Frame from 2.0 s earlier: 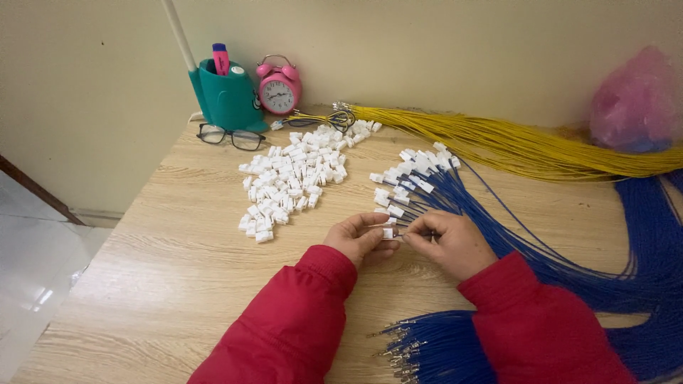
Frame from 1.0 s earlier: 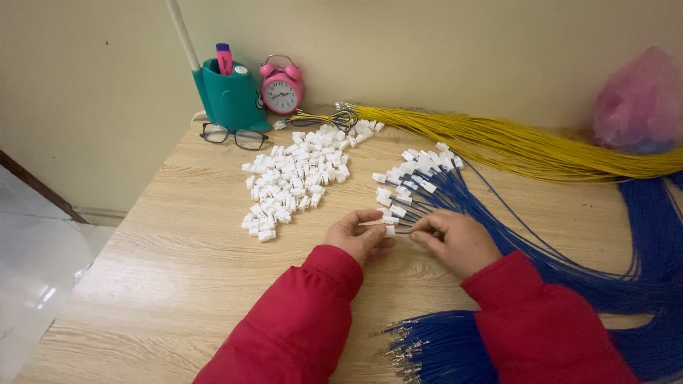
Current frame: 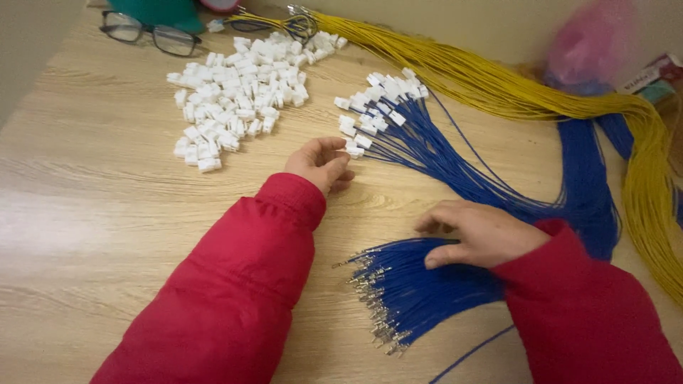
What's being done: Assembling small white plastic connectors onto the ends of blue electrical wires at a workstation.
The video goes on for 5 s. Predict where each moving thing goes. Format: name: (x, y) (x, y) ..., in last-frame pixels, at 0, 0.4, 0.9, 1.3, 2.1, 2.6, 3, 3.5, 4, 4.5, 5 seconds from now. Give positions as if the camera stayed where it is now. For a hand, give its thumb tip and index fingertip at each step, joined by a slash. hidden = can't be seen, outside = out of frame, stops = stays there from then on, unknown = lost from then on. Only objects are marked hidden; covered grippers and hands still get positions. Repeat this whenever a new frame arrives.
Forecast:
bundle of blue wires: (448, 283) (448, 283) (496, 245) (446, 234) (413, 240) stops
blue wire: (470, 354) (456, 360) hidden hidden (368, 173) (368, 164) (364, 167) (366, 166) (367, 167) (369, 168) (388, 151)
left hand: (346, 159)/(342, 143) (345, 158)/(343, 146) (345, 162)/(345, 149) (343, 160)/(339, 143) (342, 149)/(341, 153) (343, 166)/(345, 161) (348, 168)/(345, 164) (202, 182)/(160, 133) (264, 161)/(255, 139) (304, 142)/(291, 134) (345, 159)/(339, 145)
right hand: (421, 265)/(421, 233) (453, 364)/(449, 311) (410, 274)/(416, 225) (400, 217)/(398, 200) (380, 176)/(382, 178) (377, 165)/(374, 168) (374, 172)/(372, 171) (373, 173)/(374, 176) (375, 171)/(372, 172) (375, 170)/(371, 171) (392, 154)/(387, 153)

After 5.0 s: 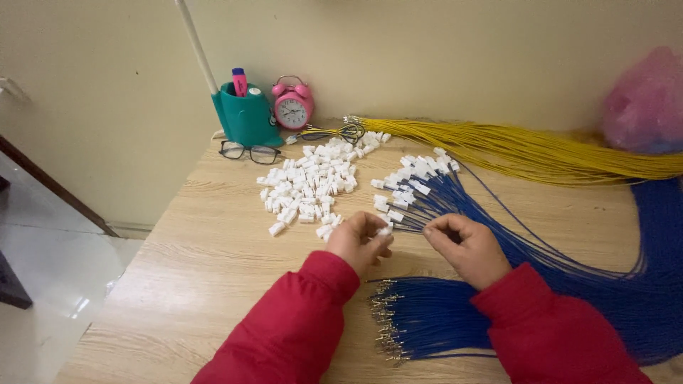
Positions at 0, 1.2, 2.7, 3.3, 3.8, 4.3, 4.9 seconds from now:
blue wire: (419, 231) (413, 240) (407, 246) stops
right hand: (429, 232)/(425, 232) (424, 242)/(420, 245) (416, 247)/(410, 247) (414, 247)/(411, 247) (414, 245)/(413, 246) stops

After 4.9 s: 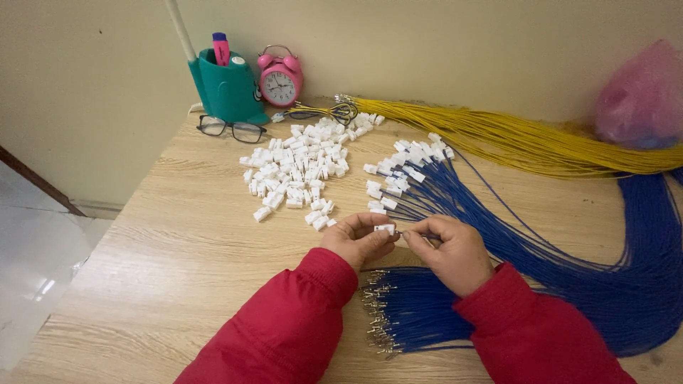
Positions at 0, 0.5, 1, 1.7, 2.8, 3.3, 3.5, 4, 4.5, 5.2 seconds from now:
blue wire: (401, 233) (402, 234) (407, 229) (406, 231) (405, 236) (405, 234) (413, 220) stops
white plastic connector: (385, 229) (385, 229) (380, 224) (381, 226) (393, 233) (393, 231) (393, 217) (391, 211) stops
left hand: (389, 235)/(385, 221) (389, 234)/(385, 220) (381, 228)/(379, 215) (378, 227)/(382, 216) (391, 235)/(392, 223) (388, 232)/(388, 218) (339, 208)/(344, 192) (339, 230)/(340, 213) (336, 232)/(335, 221) (355, 267)/(353, 260)
right hand: (407, 232)/(406, 232) (407, 237)/(404, 234) (413, 235)/(413, 232) (410, 233)/(411, 232) (404, 238)/(404, 236) (409, 237)/(405, 231) (425, 224)/(420, 215) (424, 225)/(419, 216) (396, 264)/(396, 265) (393, 267)/(393, 264)

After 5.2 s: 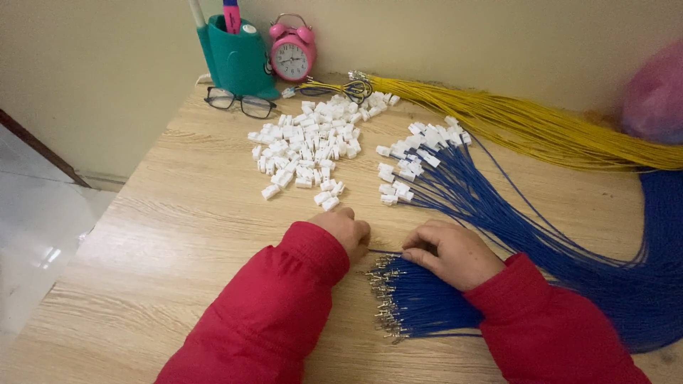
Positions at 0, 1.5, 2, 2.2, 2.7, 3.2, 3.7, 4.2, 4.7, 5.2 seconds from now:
white plastic connector: hidden (387, 198) (387, 203) (388, 202) (391, 205) (398, 212) (403, 218) (405, 196) stops
blue wire: (395, 253) (421, 207) (416, 214) (417, 211) (414, 214) (411, 219) (411, 222) (428, 199) stops
left hand: (364, 250)/(362, 243) (382, 203)/(391, 188) (382, 199)/(377, 191) (385, 198)/(378, 194) (388, 199)/(380, 196) (394, 208)/(385, 203) (401, 212)/(392, 206) (327, 174)/(329, 162) (346, 199)/(342, 187) (351, 202)/(351, 199)
right hand: (404, 252)/(404, 249) (430, 204)/(425, 208) (424, 213)/(421, 216) (425, 213)/(421, 218) (421, 218)/(419, 220) (419, 220)/(415, 221) (414, 224)/(411, 220) (440, 204)/(432, 193) (418, 230)/(412, 224) (409, 261)/(416, 259)

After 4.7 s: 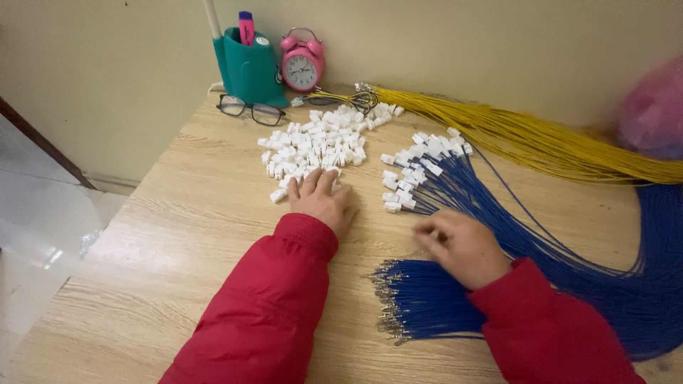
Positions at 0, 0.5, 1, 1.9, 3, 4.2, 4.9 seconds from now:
blue wire: hidden (405, 267) (423, 221) stops
left hand: (351, 206)/(347, 195) (356, 209)/(355, 207) (395, 219)/(403, 204) (395, 225)/(406, 208) (394, 218)/(387, 193) (390, 217)/(392, 203) (393, 221)/(395, 206)
right hand: (421, 237)/(415, 231) (411, 267)/(418, 265) (430, 224)/(428, 227) stops

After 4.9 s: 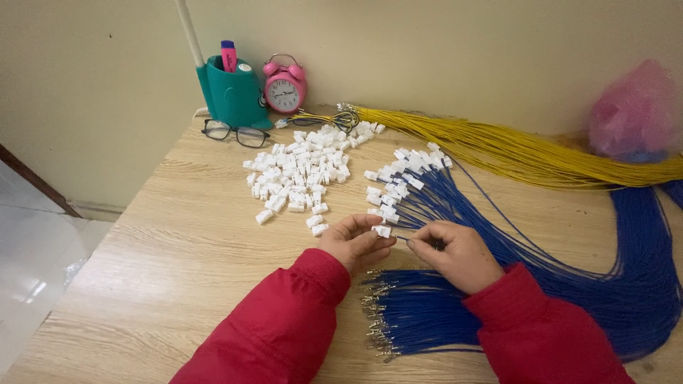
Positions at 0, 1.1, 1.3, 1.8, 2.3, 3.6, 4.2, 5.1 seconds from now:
white plastic connector: (382, 230) (388, 237) (388, 236) (393, 218) stops
blue wire: hidden hidden hidden hidden (393, 275) (411, 233) (401, 238) (407, 233)
left hand: (378, 235)/(379, 220) (386, 241)/(389, 227) (384, 240)/(387, 225) (333, 216)/(328, 203) (330, 220)/(326, 218) (376, 232)/(377, 220) (386, 237)/(386, 235) (374, 237)/(379, 219)
right hand: (413, 242)/(409, 243) (408, 248)/(403, 247) (411, 243)/(405, 244) (415, 238)/(414, 229) (400, 274)/(404, 272) (416, 235)/(412, 236) (412, 245)/(408, 240) (418, 236)/(415, 234)

